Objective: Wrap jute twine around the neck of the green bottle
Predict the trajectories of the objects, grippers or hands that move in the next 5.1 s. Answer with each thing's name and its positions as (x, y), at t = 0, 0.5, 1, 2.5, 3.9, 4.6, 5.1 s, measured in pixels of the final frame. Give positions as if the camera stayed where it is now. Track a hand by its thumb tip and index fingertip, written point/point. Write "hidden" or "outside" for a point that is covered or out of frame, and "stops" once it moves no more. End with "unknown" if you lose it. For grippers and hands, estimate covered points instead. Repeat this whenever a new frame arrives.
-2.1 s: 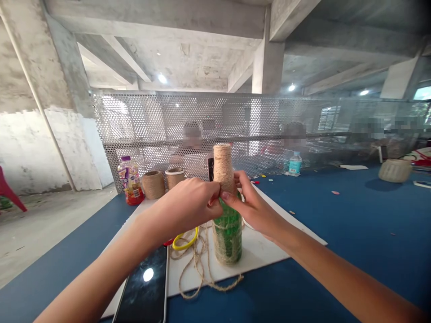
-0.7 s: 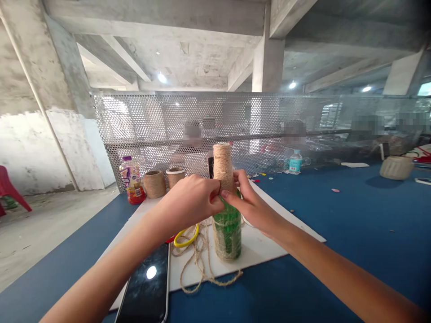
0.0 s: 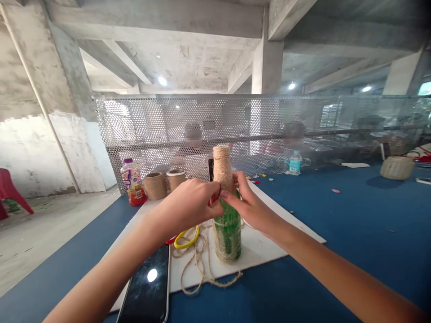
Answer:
left hand: (214, 201)/(210, 206) (213, 199)/(211, 205) (217, 200)/(213, 201) (215, 192)/(206, 196) (218, 191)/(217, 187) (221, 191)/(227, 185) (220, 181)/(225, 183)
right hand: (222, 191)/(225, 184) (223, 190)/(226, 183) (223, 190)/(226, 184) (220, 191)/(225, 181) (225, 193)/(218, 175) (227, 214)/(220, 179) (227, 218)/(225, 187)

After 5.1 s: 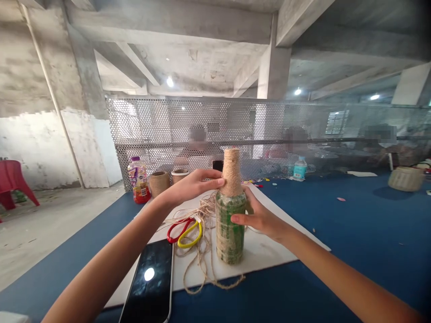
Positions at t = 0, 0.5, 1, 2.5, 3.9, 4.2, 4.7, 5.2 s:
green glass bottle with twine-wrapped neck: (230, 207) (232, 207) (233, 206) (241, 203) (240, 204) (240, 203) (245, 203) (241, 203)
loose jute twine: (203, 230) (203, 230) (203, 230) (211, 225) (209, 219) (209, 218) (211, 218) hidden
left hand: (227, 183)/(232, 185) (226, 192)/(223, 185) (224, 194)/(225, 200) (204, 222)/(212, 226) (220, 179)/(222, 183) (210, 181)/(207, 186) (209, 207)/(209, 200) unknown
right hand: (232, 219)/(231, 189) (233, 218)/(233, 187) (235, 217)/(234, 187) (246, 209)/(246, 180) (243, 199)/(246, 175) (241, 202)/(245, 176) (245, 205)/(253, 174) (240, 208)/(244, 177)

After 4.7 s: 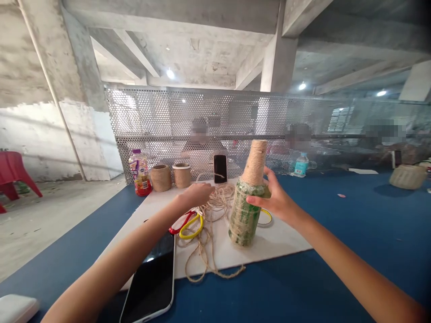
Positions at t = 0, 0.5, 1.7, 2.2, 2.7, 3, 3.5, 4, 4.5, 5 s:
loose jute twine: (212, 211) hidden (207, 214) (207, 213) (208, 213) (207, 213) (205, 214) (201, 221) (192, 237) (192, 236)
right hand: (248, 198)/(256, 168) (243, 201)/(247, 171) (212, 167)/(206, 173) (201, 161)/(203, 170) (195, 161)/(196, 172) (197, 164)/(199, 175) (192, 163)/(193, 173) (198, 164)/(198, 174) (201, 165)/(203, 185) (224, 169)/(234, 177)

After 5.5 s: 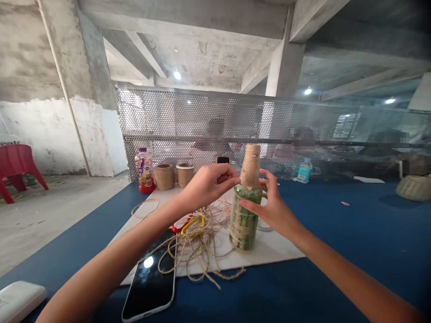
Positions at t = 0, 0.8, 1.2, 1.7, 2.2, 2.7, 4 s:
loose jute twine: (199, 235) (212, 231) (217, 227) (220, 227) (214, 231) (212, 230) (210, 228)
left hand: (239, 181)/(234, 184) (242, 187)/(239, 189) (243, 185)/(244, 181) (242, 187)/(244, 191) (238, 190)/(239, 192) (240, 185)/(235, 179) (244, 185)/(243, 183)
right hand: (242, 199)/(260, 170) (256, 186)/(254, 182) (257, 179)/(259, 187) (262, 180)/(264, 180) (249, 188)/(248, 160) (248, 183)/(245, 168) (261, 182)/(245, 165)

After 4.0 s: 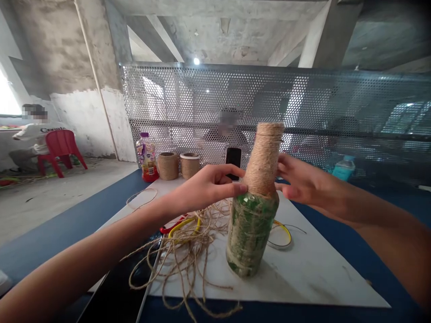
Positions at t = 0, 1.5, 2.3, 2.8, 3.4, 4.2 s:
green glass bottle with twine-wrapped neck: (256, 202) (256, 203) (254, 203) (248, 203) (246, 203) (242, 203)
left hand: (249, 188)/(249, 184) (245, 188)/(250, 176) (250, 191)/(250, 173) (250, 193)/(248, 176) (249, 195)/(247, 178) (238, 194)/(242, 177)
right hand: (278, 188)/(254, 157) (267, 189)/(254, 159) (259, 222)/(250, 162) (258, 223)/(243, 166) (254, 230)/(240, 165) (248, 217)/(243, 165)

